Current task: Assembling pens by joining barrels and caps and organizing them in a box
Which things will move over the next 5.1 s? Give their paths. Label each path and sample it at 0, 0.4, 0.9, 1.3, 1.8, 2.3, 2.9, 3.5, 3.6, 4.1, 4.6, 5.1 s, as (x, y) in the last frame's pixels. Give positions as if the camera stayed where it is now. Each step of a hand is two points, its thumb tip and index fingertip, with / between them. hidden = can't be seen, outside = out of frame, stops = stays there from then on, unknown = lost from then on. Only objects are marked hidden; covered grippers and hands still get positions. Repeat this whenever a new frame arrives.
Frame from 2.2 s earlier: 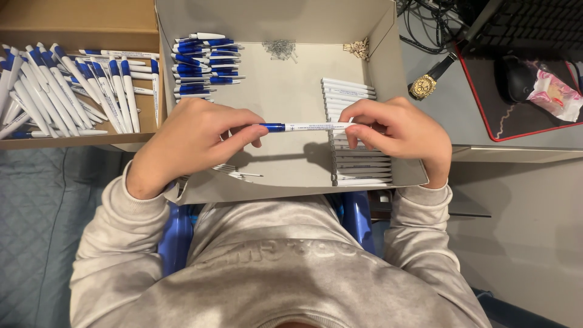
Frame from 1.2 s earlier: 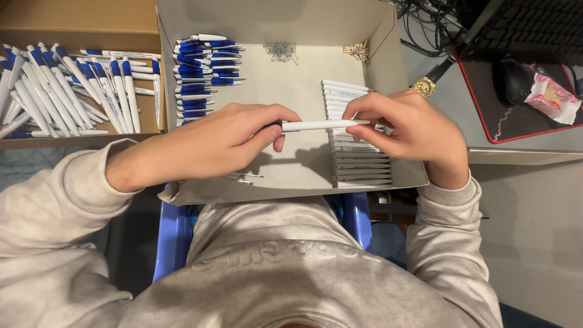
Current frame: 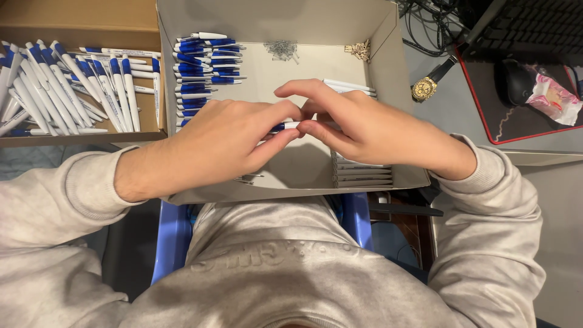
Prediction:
white pen barrel: (319, 125) (320, 122) (323, 123) (326, 120) (327, 112) (336, 116) (336, 113) (341, 117) (340, 118) (339, 135) (337, 140) (341, 141)
blue and white pen cap: (281, 127) (282, 125) (284, 126) (278, 120) (270, 115) (264, 103) (262, 94) (272, 99) (273, 101) (294, 112) (295, 111) (289, 109)
left hand: (292, 135)/(286, 128) (291, 135)/(286, 112) (290, 138)/(269, 126) (281, 128)/(266, 124) (276, 123)/(270, 121) (259, 110)/(281, 96) (266, 102)/(275, 83) (276, 108)/(278, 94) (280, 109)/(281, 97) (287, 113)/(304, 101) (290, 112)/(313, 105) (279, 111)/(294, 108)
right hand: (305, 126)/(283, 94) (307, 125)/(279, 85) (307, 131)/(282, 91) (307, 131)/(287, 98) (316, 117)/(287, 104) (307, 126)/(309, 116) (314, 117)/(306, 109) (303, 120)/(306, 131) (304, 121)/(307, 136) (319, 136)/(269, 115) (298, 121)/(280, 128) (298, 124)/(282, 134)

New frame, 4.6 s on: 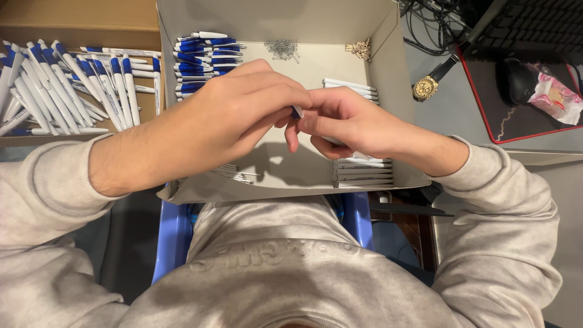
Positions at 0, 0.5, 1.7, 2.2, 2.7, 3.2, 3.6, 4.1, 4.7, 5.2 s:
white pen barrel: (337, 139) (341, 141) (405, 29) (399, 26) (399, 25) (401, 23) (413, 14) (385, 44) (346, 85) (347, 85)
blue and white pen cap: (295, 111) (289, 109) (257, 106) (254, 110) (250, 111) (249, 112) (247, 103) (245, 91) (221, 39) hidden
left hand: (290, 112)/(313, 105) (279, 110)/(294, 107) (243, 108)/(259, 100) (241, 111)/(253, 105) (239, 113)/(250, 105) (238, 114)/(250, 106) (214, 101)/(254, 89) (238, 93)/(242, 89) (215, 40)/(223, 35) (201, 42)/(212, 42)
right hand: (298, 120)/(280, 128) (298, 123)/(282, 133) (375, 33)/(371, 39) (374, 36)/(372, 48) (379, 40)/(376, 54) (379, 37)/(377, 52) (385, 28)/(381, 36) (357, 61)/(362, 64) (338, 93)/(346, 98) (338, 97)/(350, 100)

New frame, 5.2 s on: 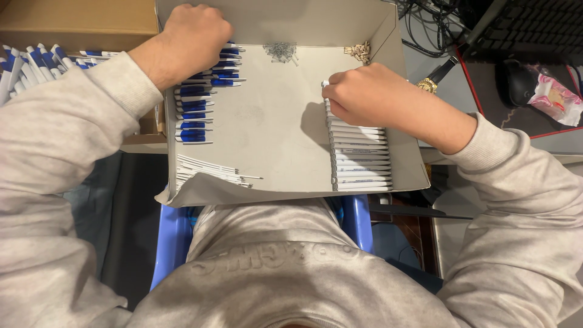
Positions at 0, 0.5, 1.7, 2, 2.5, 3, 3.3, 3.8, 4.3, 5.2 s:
thin white ink refill: hidden hidden (307, 134) (307, 136) (289, 136) (266, 140) (247, 144) (234, 161) (215, 167) hidden
left hand: (201, 44)/(211, 44) (200, 43)/(210, 45) (295, 139)/(271, 134) (287, 130)/(267, 140) (258, 136)/(237, 143) (224, 141)/(199, 149) (210, 141)/(185, 151) (190, 149)/(180, 160) (158, 142)/(169, 160) (176, 151)/(183, 165)
right hand: (337, 98)/(349, 101) (338, 97)/(343, 99) (306, 140)/(308, 121) (304, 144)/(303, 123) (306, 136)/(304, 134) (306, 136)/(312, 135) (310, 130)/(314, 128) (319, 60)/(308, 59) (324, 31)/(310, 35) (313, 36)/(307, 29)

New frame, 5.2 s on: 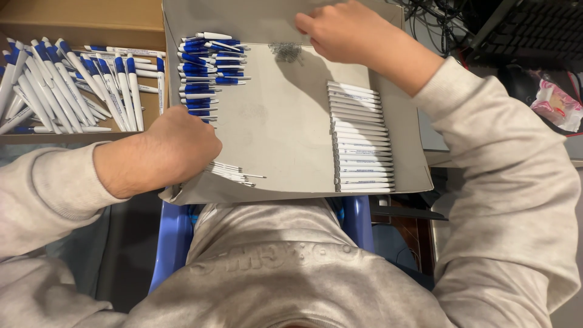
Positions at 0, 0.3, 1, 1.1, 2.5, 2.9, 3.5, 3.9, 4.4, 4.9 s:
left hand: (179, 148)/(186, 162) (178, 149)/(185, 162) (209, 145)/(209, 150) (211, 144)/(211, 149) (146, 92)/(133, 96) (139, 79)/(129, 73) (150, 82)/(144, 79) (146, 85)/(145, 82) (148, 94)/(148, 88) (147, 90)/(149, 88)
right hand: (318, 36)/(312, 29) (334, 58)/(321, 56) (346, 130)/(340, 127) (346, 134)/(340, 131) (353, 160)/(352, 157) (352, 170)/(353, 164) (353, 182)/(362, 175) (354, 186)/(365, 179) (356, 189)/(363, 188) (358, 183)/(367, 180)

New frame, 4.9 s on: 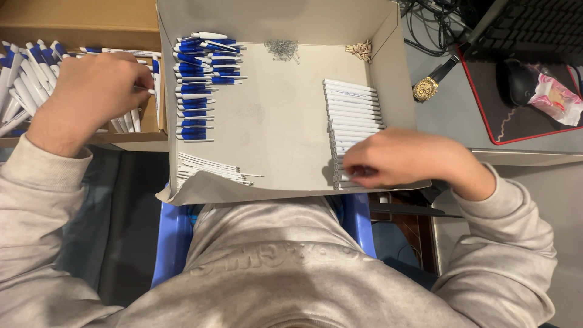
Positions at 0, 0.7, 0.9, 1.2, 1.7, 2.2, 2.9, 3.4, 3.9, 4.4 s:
white pen with blue cap: (157, 91) (157, 91) (157, 91) (157, 91) (156, 84) (155, 84) (157, 85) (155, 65) (153, 29) (151, 46)
left hand: (143, 90)/(145, 88) (134, 94)/(134, 93) (133, 94)/(132, 95) (133, 89)/(137, 85) (138, 82)/(135, 71) (143, 86)/(142, 70) (139, 85)/(144, 75) (138, 71)/(140, 52) (142, 53)/(134, 36) (143, 60)/(144, 43)
right hand: (356, 180)/(365, 177) (344, 111)/(350, 109) (345, 111)/(353, 113) (348, 112)/(355, 113) (346, 117)/(326, 112) (347, 123)/(328, 118) (349, 128)/(329, 127) stops

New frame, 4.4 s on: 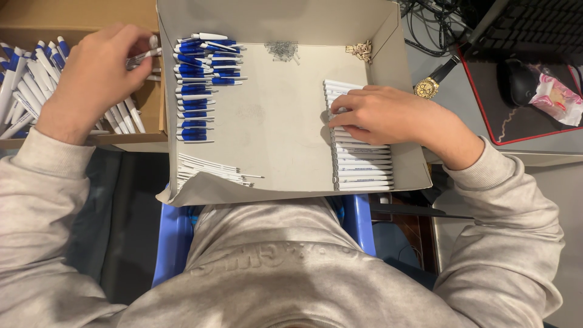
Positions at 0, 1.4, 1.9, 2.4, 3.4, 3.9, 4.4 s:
white pen with blue cap: (152, 47) (143, 98) (131, 85) (122, 63) (209, 80) (240, 79) (285, 116)
left hand: (145, 61)/(145, 45) (149, 99)/(143, 84) (134, 85)/(136, 74) (135, 50)/(135, 43) (211, 80)/(214, 70) (232, 96)/(246, 64) (271, 126)/(281, 105)
right hand: (350, 129)/(334, 125) (351, 128)/(332, 124) (351, 129)/(332, 126) (349, 129)/(329, 122) (344, 104)/(325, 94) (341, 104)/(322, 86) (327, 133)/(328, 116)

